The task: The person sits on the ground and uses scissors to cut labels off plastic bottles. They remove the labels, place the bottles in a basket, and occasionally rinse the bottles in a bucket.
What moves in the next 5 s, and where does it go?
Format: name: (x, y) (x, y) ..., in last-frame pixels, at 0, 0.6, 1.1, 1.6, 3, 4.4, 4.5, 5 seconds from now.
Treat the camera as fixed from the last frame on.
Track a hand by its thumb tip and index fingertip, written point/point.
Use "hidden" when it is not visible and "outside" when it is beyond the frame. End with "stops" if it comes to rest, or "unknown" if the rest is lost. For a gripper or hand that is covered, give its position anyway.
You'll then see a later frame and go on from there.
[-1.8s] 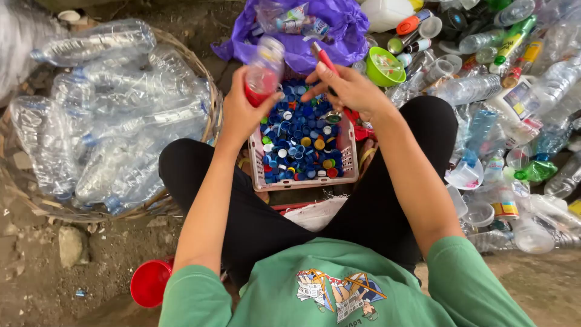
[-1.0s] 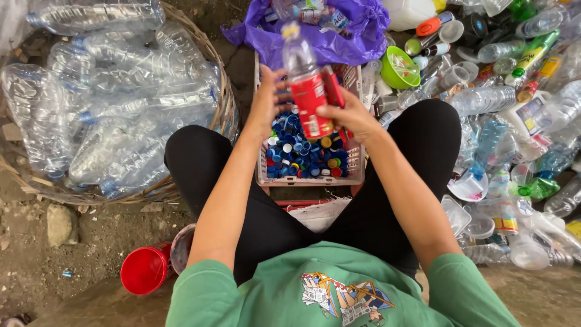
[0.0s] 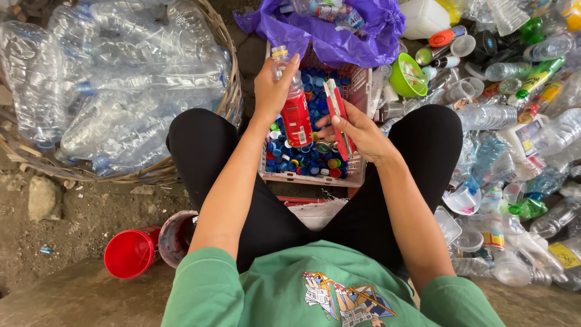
small clear plastic bottle: (292, 98) (286, 93) (282, 97) (276, 96) (288, 100) (291, 94) (282, 94) (286, 104)
red bottle label: (296, 119) (290, 114) (286, 119) (284, 118) (291, 123) (302, 116) (308, 118) (337, 94)
red utility knife: (339, 118) (321, 111) (315, 114) (305, 112) (320, 107) (336, 102) (339, 102) (356, 103)
yellow bottle neck ring: (280, 54) (270, 48) (268, 54) (259, 53) (278, 54) (265, 47) (258, 41) (263, 48)
left hand: (295, 62)/(291, 68) (284, 54)/(282, 62) (284, 58)/(277, 63) (271, 56)/(271, 61) (286, 61)/(291, 57) (270, 52)/(284, 56) (260, 46)/(277, 47) (259, 48)/(284, 62)
right hand: (336, 118)/(327, 104) (317, 121)/(318, 104) (309, 125)/(312, 100) (303, 126)/(308, 100) (304, 129)/(312, 114) (324, 109)/(324, 111) (329, 109)/(330, 111) (342, 106)/(342, 102)

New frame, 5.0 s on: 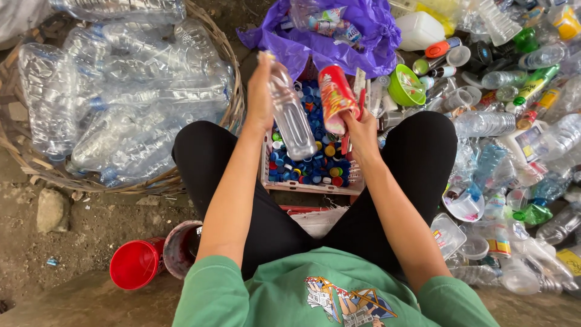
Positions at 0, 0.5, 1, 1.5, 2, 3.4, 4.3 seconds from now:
small clear plastic bottle: (289, 109) (309, 125) (309, 126) (307, 141) (303, 158) (309, 153) (319, 145)
red bottle label: (337, 98) (351, 70) (349, 23) stops
red utility knife: (356, 107) (368, 86) (362, 65) (347, 87) (330, 114) (335, 113) (354, 96)
yellow bottle neck ring: (266, 57) (297, 75) (299, 79) (318, 106) (320, 123) (322, 120) (330, 103)
left hand: (262, 57)/(286, 70) (298, 72)/(300, 91) (304, 75)/(303, 95) (343, 115)/(332, 100) (335, 134)/(327, 129) (341, 131)/(333, 127) (336, 117)/(326, 111)
right hand: (342, 111)/(343, 107) (363, 76)/(363, 82) (361, 47)/(361, 54) (344, 88)/(346, 75) (332, 116)/(331, 98) (335, 105)/(338, 97) (330, 103)/(339, 93)

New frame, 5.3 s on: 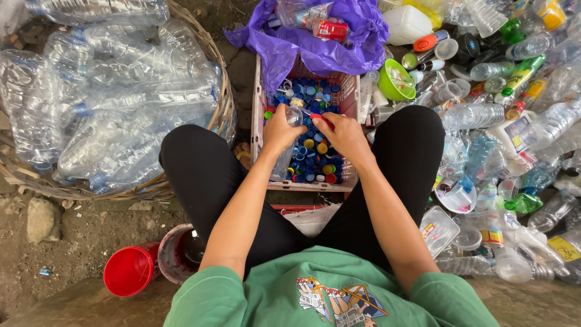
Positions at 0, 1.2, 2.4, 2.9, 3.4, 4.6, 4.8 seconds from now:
red utility knife: (319, 120) (400, 45) (320, 113) (324, 110) (329, 104) (321, 102) (323, 96)
yellow bottle neck ring: (297, 103) (307, 102) (300, 97) (287, 62) hidden hidden hidden
left hand: (306, 128)/(291, 116) (311, 130)/(305, 112) (312, 121)/(301, 114) (313, 124)/(301, 117) (320, 133)/(306, 124) (303, 140)/(287, 129) (304, 122)/(285, 113)
right hand: (314, 120)/(321, 118) (401, 49)/(423, 45) (317, 118)/(327, 111) (325, 110)/(321, 126) (332, 103)/(324, 119) (318, 115)/(325, 115) (324, 97)/(327, 98)

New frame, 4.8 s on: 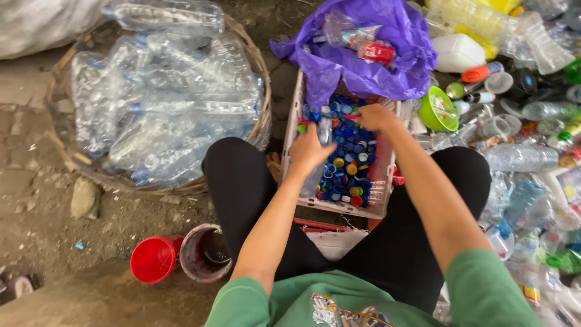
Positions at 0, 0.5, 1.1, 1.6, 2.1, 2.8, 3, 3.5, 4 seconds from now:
small clear plastic bottle: (316, 156) (117, 126) (121, 122) (114, 127) stops
red utility knife: (355, 117) (373, 131) (378, 130) (561, 183) (466, 317) (430, 316) (423, 314) (406, 309) (436, 270)
clear rectangular plastic container: (469, 278) (469, 278) (469, 278) (469, 278) (469, 278) (469, 278) (475, 295) (473, 286) (473, 286)
left hand: (335, 146)/(316, 134) (71, 111)/(73, 122) (117, 156)/(103, 158) (310, 114)/(298, 97) (326, 168)/(316, 147) (321, 166)/(310, 147) (319, 167)/(308, 148) (311, 164)/(300, 146) (306, 164)/(297, 148)
right hand: (357, 119)/(359, 119) (383, 140)/(382, 132) (389, 138)/(389, 130) (571, 176)/(574, 160) (470, 304)/(464, 309) (408, 301)/(419, 316) (399, 300)/(408, 309) (394, 300)/(404, 307) (434, 270)/(438, 269)

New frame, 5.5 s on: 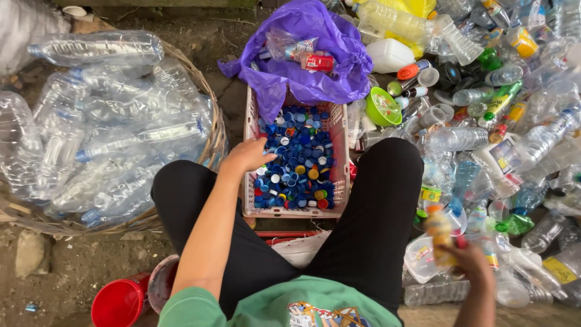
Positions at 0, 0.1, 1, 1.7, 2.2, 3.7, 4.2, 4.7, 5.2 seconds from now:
red utility knife: (461, 245) (505, 221) (323, 136) (319, 133) (317, 133) (319, 127) (343, 117) (333, 119) (329, 121)
yellow-labelled juice bottle: (440, 236) (488, 198) (286, 146) (282, 149) (281, 148) (285, 143) (259, 123) (256, 120) (279, 137)
orange bottle cap: (434, 210) (511, 167) (273, 107) (273, 111) (273, 110) (308, 137) (270, 69) (265, 68) (316, 126)
left hand: (272, 156)/(260, 148) (279, 148)/(269, 136) (282, 104)/(278, 110) (282, 108)/(276, 114) (281, 109)/(274, 113) (305, 158)/(296, 123) (255, 98)/(281, 106) (252, 93)/(276, 107) (299, 152)/(289, 121)
right hand: (443, 246)/(447, 249) (480, 213)/(488, 215) (304, 145)/(322, 132) (308, 145)/(316, 134) (307, 146)/(315, 134) (303, 132)/(313, 137) (339, 109)/(327, 115) (327, 113)/(320, 119) (312, 124)/(321, 133)

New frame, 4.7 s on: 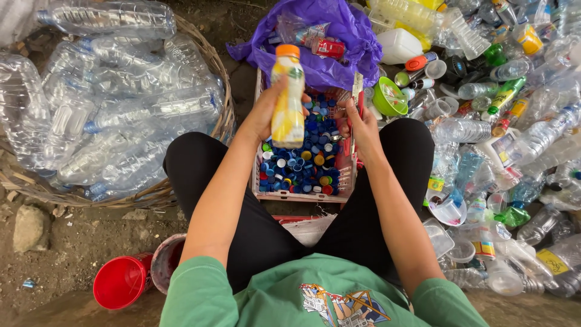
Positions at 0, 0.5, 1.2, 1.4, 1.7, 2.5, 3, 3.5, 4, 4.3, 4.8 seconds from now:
red utility knife: (355, 104) (351, 107) (346, 124) (344, 127) (355, 121) (375, 111) (375, 106) (369, 124) (355, 115) (347, 109) (345, 113)
yellow-labelled juice bottle: (288, 100) (305, 118) (291, 140) (290, 140) (290, 142) (302, 106) (299, 104) (97, 142) (73, 262) (103, 265) (112, 271)
orange bottle cap: (288, 52) (333, 113) (327, 127) (327, 131) (337, 131) (354, 104) (317, 135) (277, 119) stops
left hand: (280, 75)/(301, 90) (317, 137)/(309, 106) (301, 155)/(305, 139) (297, 158)/(308, 136) (292, 163)/(309, 138) (311, 126)/(314, 89) (306, 119)/(311, 87) (131, 147)/(82, 122) (86, 266)/(76, 247) (117, 255)/(112, 251) (130, 276)/(120, 263)
right hand: (350, 99)/(341, 104) (334, 109)/(341, 118) (326, 139)/(329, 119) (327, 144)/(327, 124) (331, 142)/(333, 125) (360, 115)/(361, 94) (355, 110)/(357, 88) (359, 104)/(356, 102) (347, 86)/(343, 91) (337, 79)/(334, 86) (333, 85)/(330, 89)

